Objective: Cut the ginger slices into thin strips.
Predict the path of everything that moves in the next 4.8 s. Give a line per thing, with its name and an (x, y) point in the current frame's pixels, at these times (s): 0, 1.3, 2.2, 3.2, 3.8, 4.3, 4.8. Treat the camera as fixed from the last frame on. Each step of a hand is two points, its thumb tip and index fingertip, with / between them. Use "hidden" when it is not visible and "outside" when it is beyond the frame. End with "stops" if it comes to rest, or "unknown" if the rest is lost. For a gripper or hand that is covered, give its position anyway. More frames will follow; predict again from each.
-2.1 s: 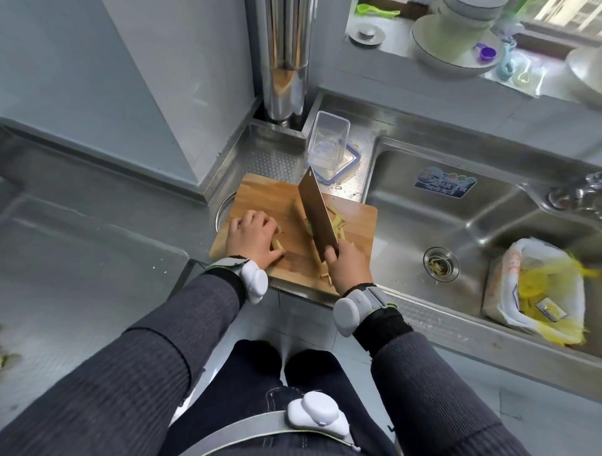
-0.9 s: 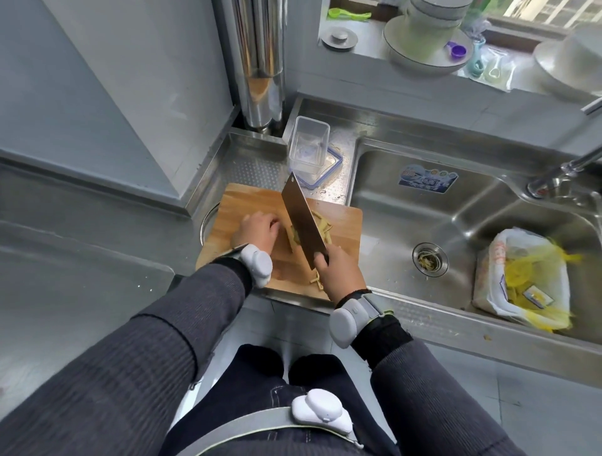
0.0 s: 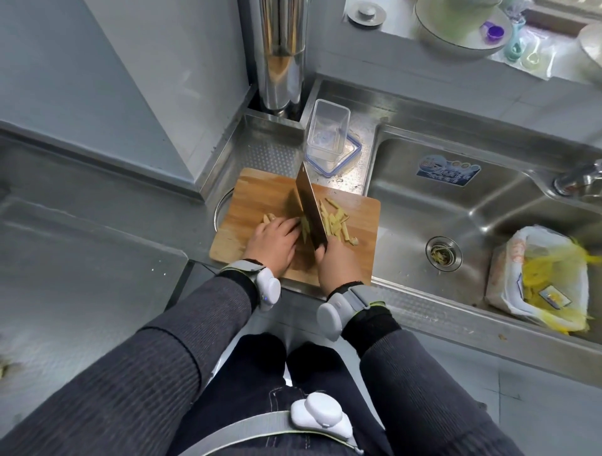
steel cleaver with black handle: (311, 207) (301, 220) (325, 221) (300, 216) (301, 213) (316, 216) (325, 213)
ginger slices: (269, 219) (268, 228) (299, 230) (261, 240) (259, 242) (270, 228) (301, 214)
left hand: (294, 243)/(301, 222) (268, 234)/(257, 221) (297, 216)/(291, 228) (255, 225)/(250, 230) (261, 230)/(253, 248) (269, 221)/(266, 234) (299, 215)/(294, 209)
right hand: (323, 242)/(323, 246) (312, 256)/(311, 251) (331, 256)/(327, 261) (317, 251)/(319, 255) (315, 247)/(314, 252) (328, 247)/(328, 255) (337, 247)/(335, 254)

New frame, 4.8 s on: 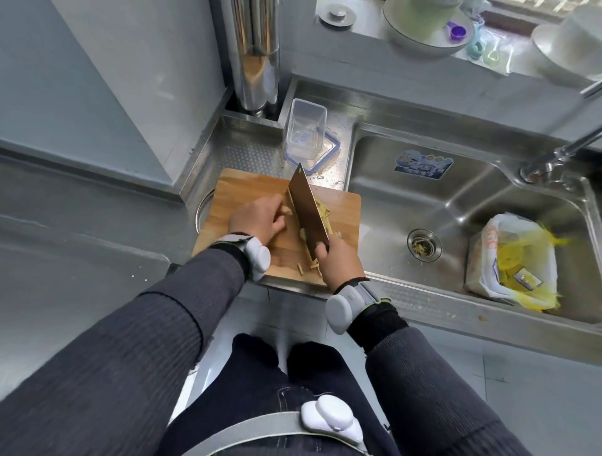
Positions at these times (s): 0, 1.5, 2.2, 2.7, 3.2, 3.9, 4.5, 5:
steel cleaver with black handle: (308, 209) (279, 200) (280, 194) (286, 180) (281, 191) (279, 204) (283, 207) (285, 217)
ginger slices: (284, 211) (277, 231) (278, 225) (279, 220) (276, 228) stops
left hand: (283, 212)/(277, 207) (280, 245)/(280, 234) (274, 232)/(281, 208) (269, 236)/(275, 212) (263, 219)/(262, 183) (264, 205)/(279, 170) (259, 204)/(287, 169) (260, 218)/(293, 183)
right hand: (321, 241)/(320, 249) (294, 234)/(296, 234) (296, 230)/(298, 228) (301, 217)/(299, 221) (297, 223)/(298, 226) (291, 223)/(293, 229) (294, 230)/(294, 233) (295, 240)/(296, 242)

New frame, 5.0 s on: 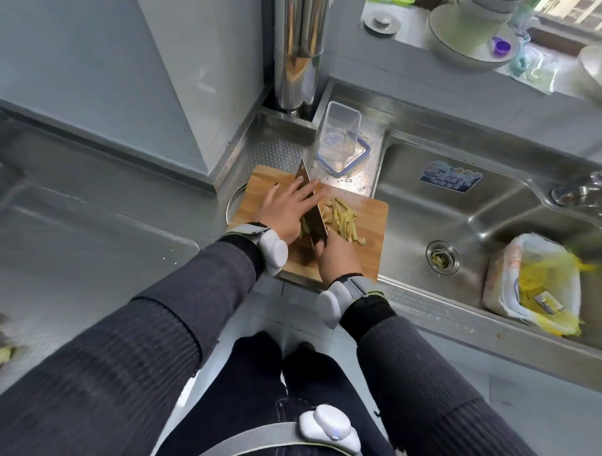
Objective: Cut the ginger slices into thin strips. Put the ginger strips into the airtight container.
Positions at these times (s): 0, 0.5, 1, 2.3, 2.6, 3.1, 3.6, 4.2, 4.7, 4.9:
steel cleaver with black handle: (313, 216) (309, 218) (327, 199) (331, 239) (339, 234) (341, 214) (346, 197) (333, 201) (344, 211) (343, 216)
clear plastic container: (339, 133) (339, 133) (339, 133) (339, 133) (339, 133) (339, 133) (340, 133) (324, 127) (302, 134) (297, 151)
left hand: (290, 215)/(325, 184) (281, 213)/(319, 183) (288, 228)/(316, 192) (334, 215)/(339, 203) (340, 225)/(353, 217) (336, 155)/(334, 155) (333, 151)/(337, 154) (318, 144)/(318, 147) (294, 167)/(291, 168) (288, 181)/(286, 183)
right hand: (322, 239)/(322, 241) (317, 241)/(317, 245) (333, 237)/(329, 246) (335, 261)/(360, 241) (337, 252)/(360, 229) (367, 224)/(364, 205) (378, 208)/(377, 194) (362, 225)/(357, 216) (361, 248)/(361, 243) (370, 255)/(370, 251)

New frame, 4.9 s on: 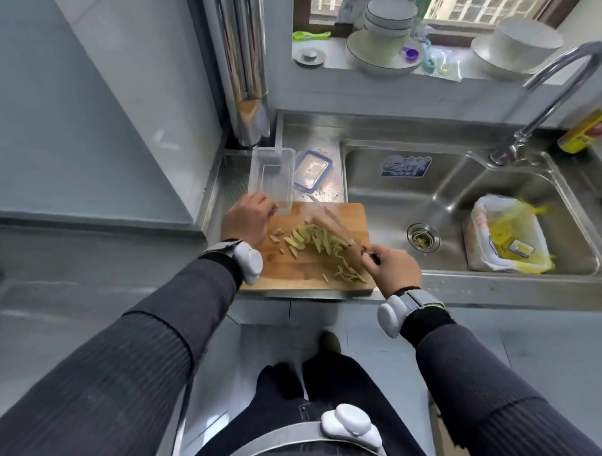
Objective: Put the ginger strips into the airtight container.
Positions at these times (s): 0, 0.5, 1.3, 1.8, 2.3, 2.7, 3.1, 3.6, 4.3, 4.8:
steel cleaver with black handle: (329, 224) (339, 240) (376, 249) (370, 269) (346, 260) (334, 250) (318, 235) (283, 210) (260, 229) (260, 229)
clear plastic container: (272, 179) (273, 197) (237, 248) (232, 246) stops
pile of ginger strips: (315, 241) (315, 241) (315, 241) (315, 241) (310, 242) (311, 236) (306, 220) (270, 210) (232, 222) (233, 232)
left hand: (273, 207)/(271, 209) (274, 224)/(276, 223) (243, 287)/(249, 258) (329, 291)/(312, 263) (319, 269)/(299, 245) (303, 232)/(276, 217) (313, 221)/(292, 205) (291, 207)/(254, 193) (236, 225)/(220, 211) (241, 234)/(225, 230)
right hand: (363, 250)/(361, 248) (340, 261)/(338, 279) (385, 269)/(376, 290) (385, 298)/(377, 313) (350, 293)/(343, 308) (338, 282)/(327, 297) (325, 266)/(317, 281) (296, 255)/(294, 276) (283, 253)/(281, 274) (287, 252)/(285, 273)

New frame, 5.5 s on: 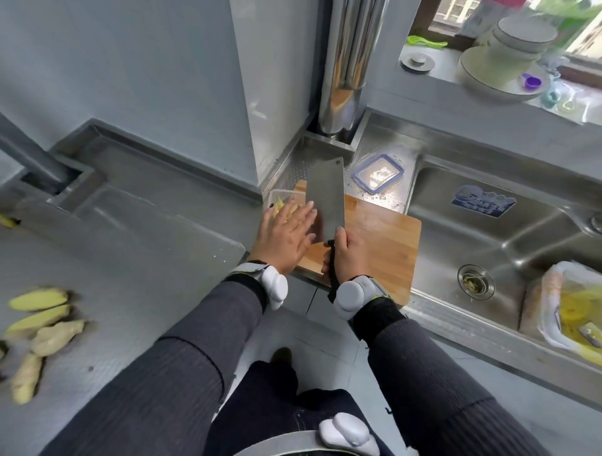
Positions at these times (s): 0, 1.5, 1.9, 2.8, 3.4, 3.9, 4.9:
steel cleaver with black handle: (325, 201) (340, 237) (332, 228) (383, 238) (369, 229) (364, 216) (351, 234)
clear plastic container: (280, 207) (280, 207) (280, 207) (280, 207) (280, 207) (285, 220) (321, 214)
pile of ginger strips: (279, 205) (279, 205) (279, 205) (279, 205) (285, 216) (289, 223) (319, 212)
left hand: (312, 232)/(311, 208) (327, 245)/(339, 224) (306, 232)/(312, 205) (320, 232)/(311, 223) (295, 211)/(291, 212) (264, 229)/(264, 230) (295, 198)/(299, 199)
right hand: (339, 227)/(326, 245) (350, 264)/(344, 279) (347, 257)/(339, 274) (394, 268)/(380, 284) (383, 259)/(369, 275) (380, 247)/(367, 266) (377, 241)/(376, 229)

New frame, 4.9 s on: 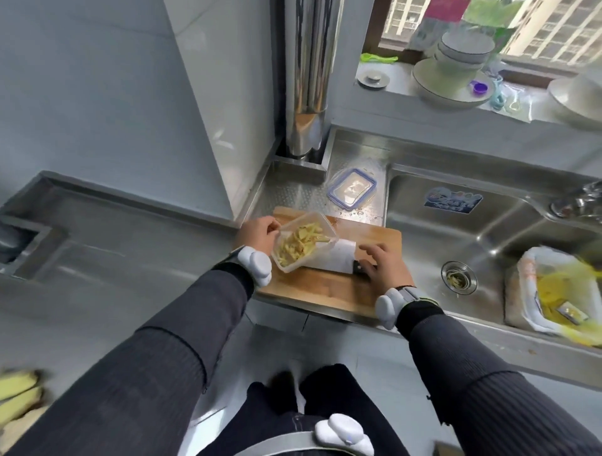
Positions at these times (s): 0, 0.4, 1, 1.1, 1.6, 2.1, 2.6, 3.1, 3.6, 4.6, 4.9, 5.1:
steel cleaver with black handle: (336, 257) (348, 267) stops
clear plastic container: (303, 242) (329, 244) (329, 250) stops
clear lid with blue rim: (352, 189) (352, 189) (352, 189) (353, 187) (350, 187) (336, 185) (336, 214) (326, 240) stops
pile of ginger strips: (301, 243) (327, 245) stops
left hand: (275, 230)/(278, 230) (316, 225)/(316, 224) (338, 201)/(338, 195) (341, 201)/(344, 191) (348, 181)/(340, 172) (318, 154)/(318, 166) (313, 204)/(308, 201) (304, 232)/(294, 219) (304, 235)/(293, 222) (306, 236)/(294, 227) (309, 234)/(294, 247) (306, 238)/(297, 238)
right hand: (362, 261)/(359, 247) (374, 233)/(368, 228) (372, 199)/(373, 192) (372, 196)/(376, 194) (367, 186)/(365, 183) (355, 196)/(352, 191) (365, 208)/(370, 208) (355, 237)/(360, 241) (356, 237)/(361, 236) stops

